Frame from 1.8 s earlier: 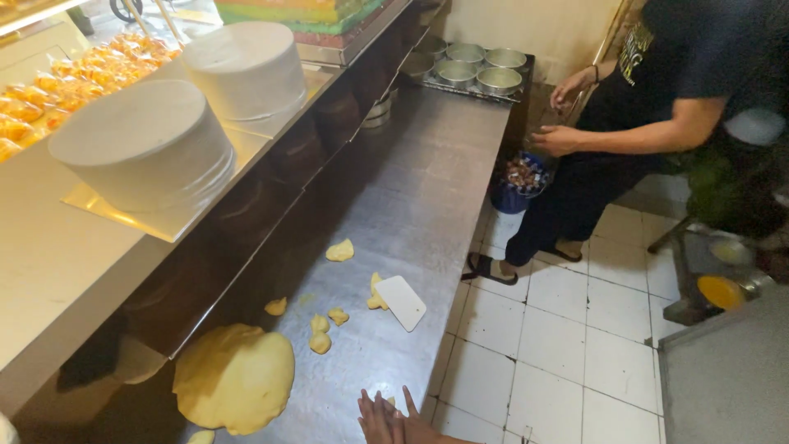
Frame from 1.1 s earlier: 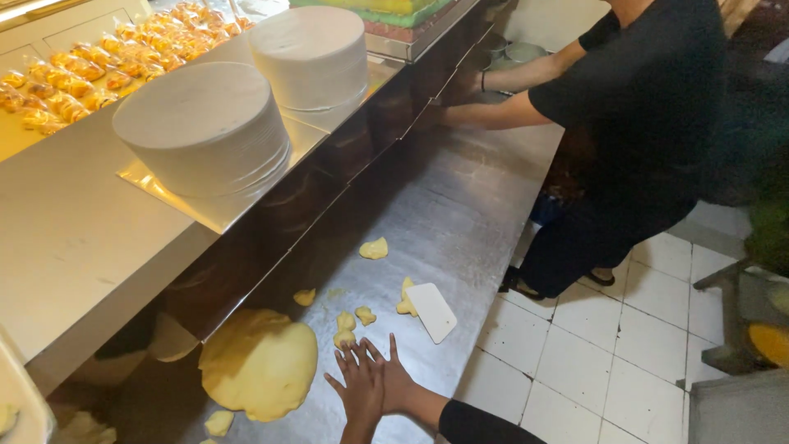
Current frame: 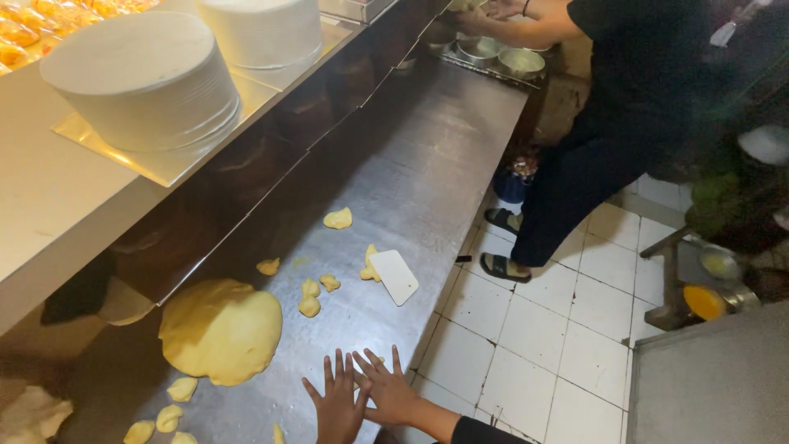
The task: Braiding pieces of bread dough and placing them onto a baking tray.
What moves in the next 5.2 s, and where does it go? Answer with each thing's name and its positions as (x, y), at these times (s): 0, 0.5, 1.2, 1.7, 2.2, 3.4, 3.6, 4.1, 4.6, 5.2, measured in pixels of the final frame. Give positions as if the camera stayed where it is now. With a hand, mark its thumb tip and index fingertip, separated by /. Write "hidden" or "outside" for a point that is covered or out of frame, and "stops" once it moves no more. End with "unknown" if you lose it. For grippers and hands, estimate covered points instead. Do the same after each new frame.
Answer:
rolled dough strand: hidden (349, 382) (337, 363) (352, 406) (334, 419) outside outside stops
rolled dough strand: (309, 306) (309, 306) (309, 306) (309, 306) (309, 306) (309, 306) (309, 306) (323, 309) (341, 267) (421, 335)
left hand: (367, 384)/(344, 355) (352, 378)/(331, 357) (340, 359)/(325, 334) (353, 441)/(344, 412) (315, 421)/(307, 418) outside/(284, 433) outside/(281, 431) (296, 443)/(286, 440) (294, 402)/(279, 386) (372, 421)/(366, 398)
right hand: (356, 413)/(350, 365) (351, 381)/(347, 350) (347, 355)/(345, 327) (371, 396)/(365, 386) (357, 413)/(353, 397) (333, 434)/(329, 423) (322, 380)/(315, 366) (325, 313)/(321, 307) (353, 260)/(341, 255) (415, 296)/(418, 326)

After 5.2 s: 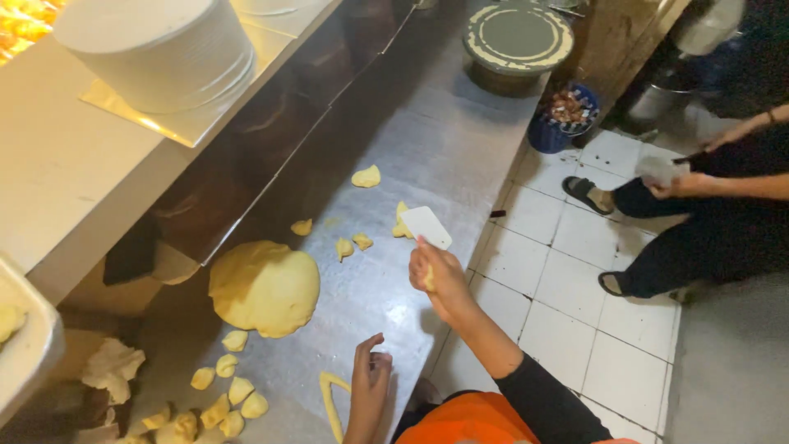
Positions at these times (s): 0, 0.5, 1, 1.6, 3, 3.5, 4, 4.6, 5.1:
rolled dough strand: (428, 279) (369, 311) (375, 320) (382, 329) (376, 330) (371, 333) (366, 336) (342, 306) (352, 325)
left hand: (387, 358)/(381, 338) (365, 349)/(364, 335) (331, 360)/(329, 348) (361, 351)/(362, 338) (413, 352)/(393, 324) (362, 288)/(341, 265) (387, 372)/(353, 345) (335, 305)/(319, 286) (339, 352)/(338, 341)
right hand: (421, 241)/(425, 271) (361, 344)/(350, 320) (316, 318)/(312, 287) (391, 369)/(381, 338) (388, 378)/(376, 332) (343, 310)/(336, 272) (385, 359)/(375, 323) (333, 289)/(337, 254) (365, 314)/(366, 309)

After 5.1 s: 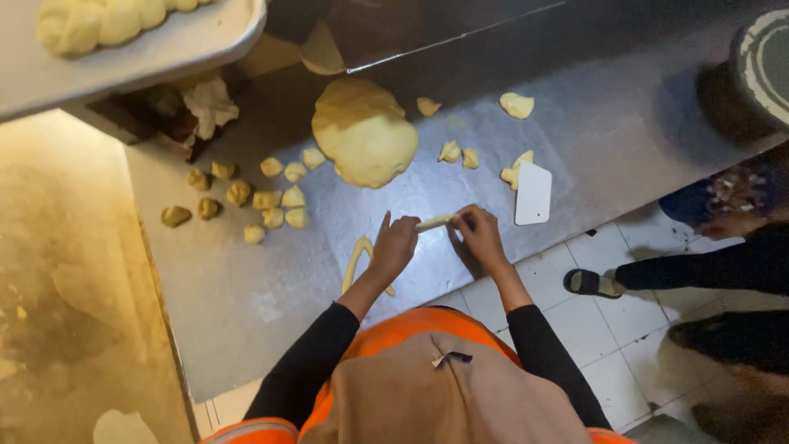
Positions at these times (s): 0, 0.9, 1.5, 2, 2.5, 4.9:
rolled dough strand: (434, 222) (377, 260) (378, 254) hidden hidden hidden
braided dough piece: hidden hidden hidden (356, 237) (357, 241) (381, 262)
left hand: (413, 234)/(417, 224) (369, 307)/(365, 291) (353, 273)/(335, 253) (330, 210)/(329, 206) (345, 237)/(341, 231) unknown
right hand: (454, 222)/(458, 219) (359, 228)/(379, 215) (372, 263)/(391, 262) (363, 225)/(358, 230) (361, 265)/(371, 258) (402, 263)/(405, 260)

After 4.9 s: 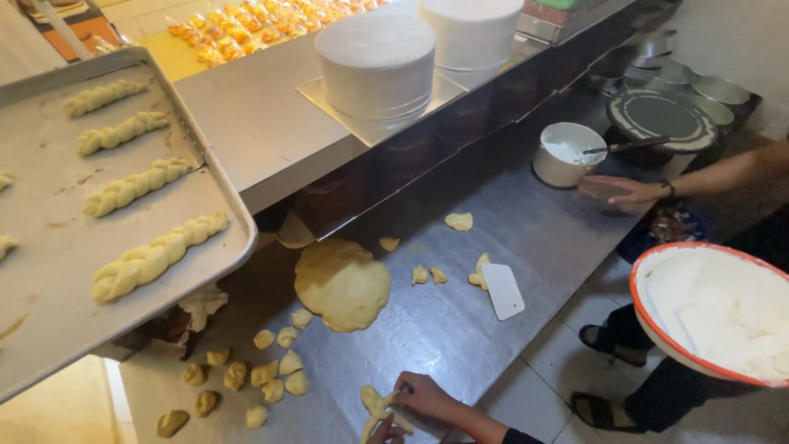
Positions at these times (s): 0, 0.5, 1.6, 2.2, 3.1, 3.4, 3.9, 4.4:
right hand: (395, 400)/(397, 396) (383, 429)/(377, 421) outside (391, 415)/(395, 406) (382, 442)/(383, 432) outside/(387, 438) outside/(378, 442) (412, 415)/(408, 407)

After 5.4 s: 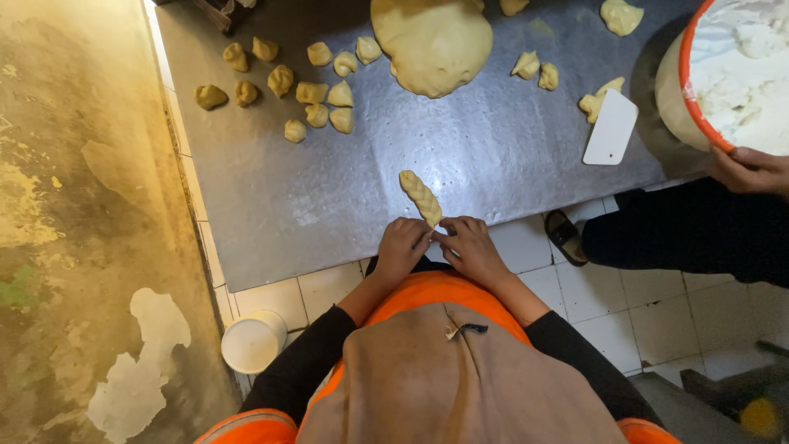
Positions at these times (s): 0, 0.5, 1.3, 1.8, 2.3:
left hand: (429, 238)/(429, 230) (429, 248)/(434, 231) (397, 196)/(405, 181) (406, 190)/(399, 187) (391, 192)/(396, 187)
right hand: (443, 249)/(434, 236) (448, 236)/(449, 233) (437, 245)/(437, 240) (425, 240)/(435, 223) (423, 221)/(432, 213)

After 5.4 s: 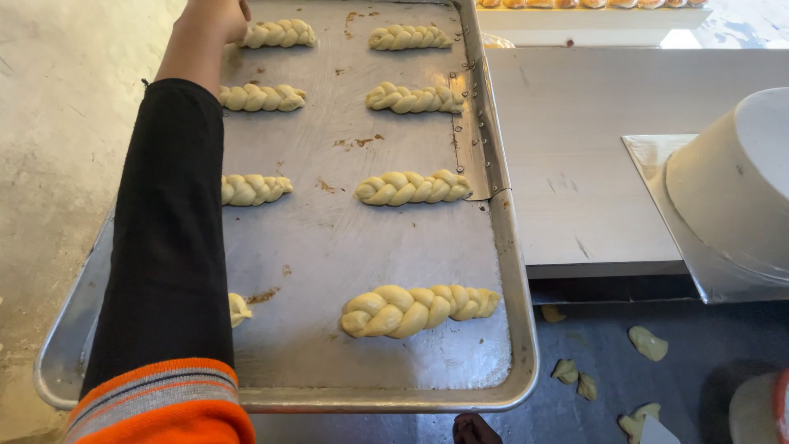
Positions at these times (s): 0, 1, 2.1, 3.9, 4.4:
braided dough piece: (276, 35) (281, 49) (137, 131) stops
metal baking tray: (314, 191) (314, 191) (310, 185) outside hidden
left hand: (236, 34)/(243, 18) (253, 57)/(257, 36) outside/(127, 434) unknown
right hand: (461, 424)/(457, 422) outside/(461, 434) (373, 390)/(362, 363) unknown

